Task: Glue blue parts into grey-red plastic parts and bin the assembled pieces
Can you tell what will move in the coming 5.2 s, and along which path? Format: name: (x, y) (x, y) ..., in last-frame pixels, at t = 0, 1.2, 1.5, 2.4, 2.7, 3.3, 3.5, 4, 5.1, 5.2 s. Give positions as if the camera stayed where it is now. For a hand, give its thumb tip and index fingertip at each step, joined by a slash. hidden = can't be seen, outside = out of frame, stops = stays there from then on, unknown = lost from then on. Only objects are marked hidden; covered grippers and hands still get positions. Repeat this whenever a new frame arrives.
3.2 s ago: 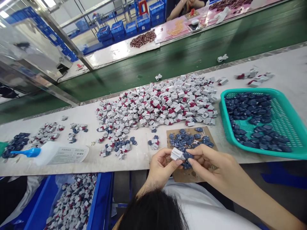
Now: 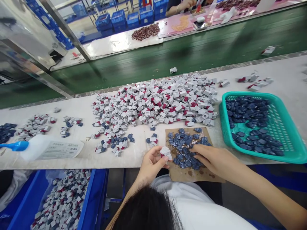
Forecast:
grey-red plastic part: (166, 153) (162, 163) (72, 183) hidden hidden hidden hidden hidden hidden hidden
grey-red plastic part: (174, 70) (174, 70) (174, 70) (140, 73) (138, 68) (161, 135) (174, 147) (178, 150) hidden hidden
left hand: (173, 156)/(165, 150) (164, 164)/(156, 160) (87, 178)/(77, 180) (147, 64)/(144, 59) (140, 71)/(138, 68) (172, 138)/(165, 132) (185, 151)/(178, 145) (195, 162)/(183, 150) unknown

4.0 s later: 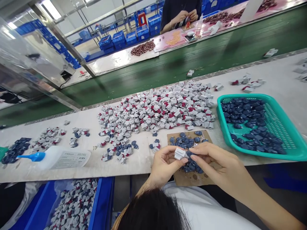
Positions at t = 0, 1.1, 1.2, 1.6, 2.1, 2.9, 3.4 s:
grey-red plastic part: (190, 73) (190, 73) (190, 73) (190, 73) (165, 76) (152, 133) (181, 144)
small blue plastic part: hidden hidden hidden (235, 121) (221, 133) (194, 156) (192, 150)
right hand: (194, 154)/(190, 155) (244, 122)/(243, 122) (237, 121)/(237, 118) (232, 121)/(231, 119) unknown

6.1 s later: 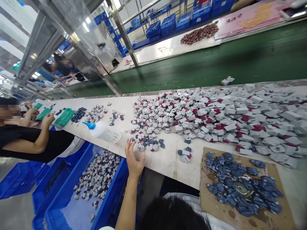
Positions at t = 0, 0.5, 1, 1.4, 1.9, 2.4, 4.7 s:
grey-red plastic part: (141, 147) (143, 146) (163, 153) (199, 160) (207, 169) (212, 170) hidden
small blue plastic part: hidden hidden (260, 191) (242, 185) (250, 186) (238, 180) hidden
grey-red plastic part: (227, 80) (227, 80) (227, 80) (227, 80) (227, 80) (227, 80) (151, 85)
left hand: (141, 149)/(135, 140) (146, 148)/(143, 142) (164, 154)/(164, 148) (198, 165)/(193, 150) (214, 178)/(209, 167) (218, 177)/(208, 162) (158, 80)/(155, 80)

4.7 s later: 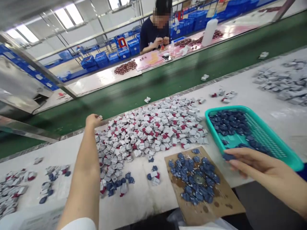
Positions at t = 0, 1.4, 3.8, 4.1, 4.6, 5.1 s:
grey-red plastic part: (100, 118) (181, 214) hidden hidden hidden hidden
small blue plastic part: (229, 157) (200, 194) hidden hidden hidden hidden
grey-red plastic part: (147, 100) (147, 100) (95, 121) (122, 154) (176, 189) (182, 187)
small blue plastic part: hidden hidden (249, 149) (239, 179) (201, 182) (200, 189)
left hand: (105, 113)/(101, 113) (197, 217)/(175, 202) (99, 123)/(98, 119) (126, 160)/(126, 158) (186, 215)/(177, 198) (194, 219)/(181, 200)
right hand: (229, 161)/(223, 155) (204, 200)/(201, 193) (243, 151)/(243, 148) (239, 186)/(230, 173) (207, 187)/(199, 186) (205, 196)/(196, 185)

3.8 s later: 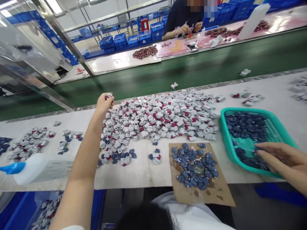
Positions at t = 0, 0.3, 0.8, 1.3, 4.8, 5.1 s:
grey-red plastic part: (109, 96) (130, 129) (172, 172) (177, 172) hidden hidden
small blue plastic part: (258, 149) (239, 171) (198, 170) (197, 172) hidden hidden
grey-red plastic part: (174, 85) (174, 85) (174, 85) (174, 85) (116, 95) (117, 102)
left hand: (112, 99)/(112, 95) (135, 133)/(134, 132) (181, 186)/(173, 175) (188, 190)/(177, 177) (118, 97)/(117, 95) (122, 105)/(117, 103)
right hand: (252, 149)/(251, 149) (237, 176)/(230, 166) (203, 175)/(195, 173) (201, 177)/(194, 169) (203, 165)/(198, 165) (199, 172)/(197, 177)

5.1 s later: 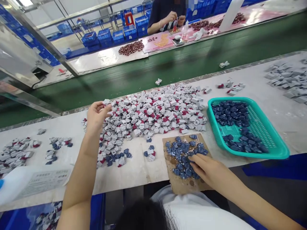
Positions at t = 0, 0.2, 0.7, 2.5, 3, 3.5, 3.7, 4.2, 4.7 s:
grey-red plastic part: (106, 103) (129, 126) (177, 164) hidden hidden hidden hidden hidden hidden
small blue plastic part: (190, 160) (192, 160) (196, 163) hidden hidden hidden hidden hidden hidden
grey-red plastic part: (158, 82) (158, 82) (158, 82) (158, 82) (121, 91) (122, 118) (150, 160) (164, 168) (174, 167)
small blue plastic part: hidden hidden hidden hidden (220, 125) (212, 145) (190, 160) (190, 160) (191, 168)
left hand: (112, 105)/(106, 104) (140, 129)/(134, 128) (193, 170)/(179, 161) (76, 154)/(63, 145) (126, 87)/(124, 86) (131, 120)/(130, 121) (159, 163)/(155, 154) (174, 174)/(169, 163) (189, 177)/(178, 169)
right hand: (193, 163)/(192, 168) (196, 163)/(196, 169) (200, 165)/(195, 162) (217, 133)/(220, 133) (217, 127)/(214, 124) (212, 150)/(210, 147) (197, 163)/(187, 159) (194, 163)/(188, 164) (194, 170)/(188, 165)

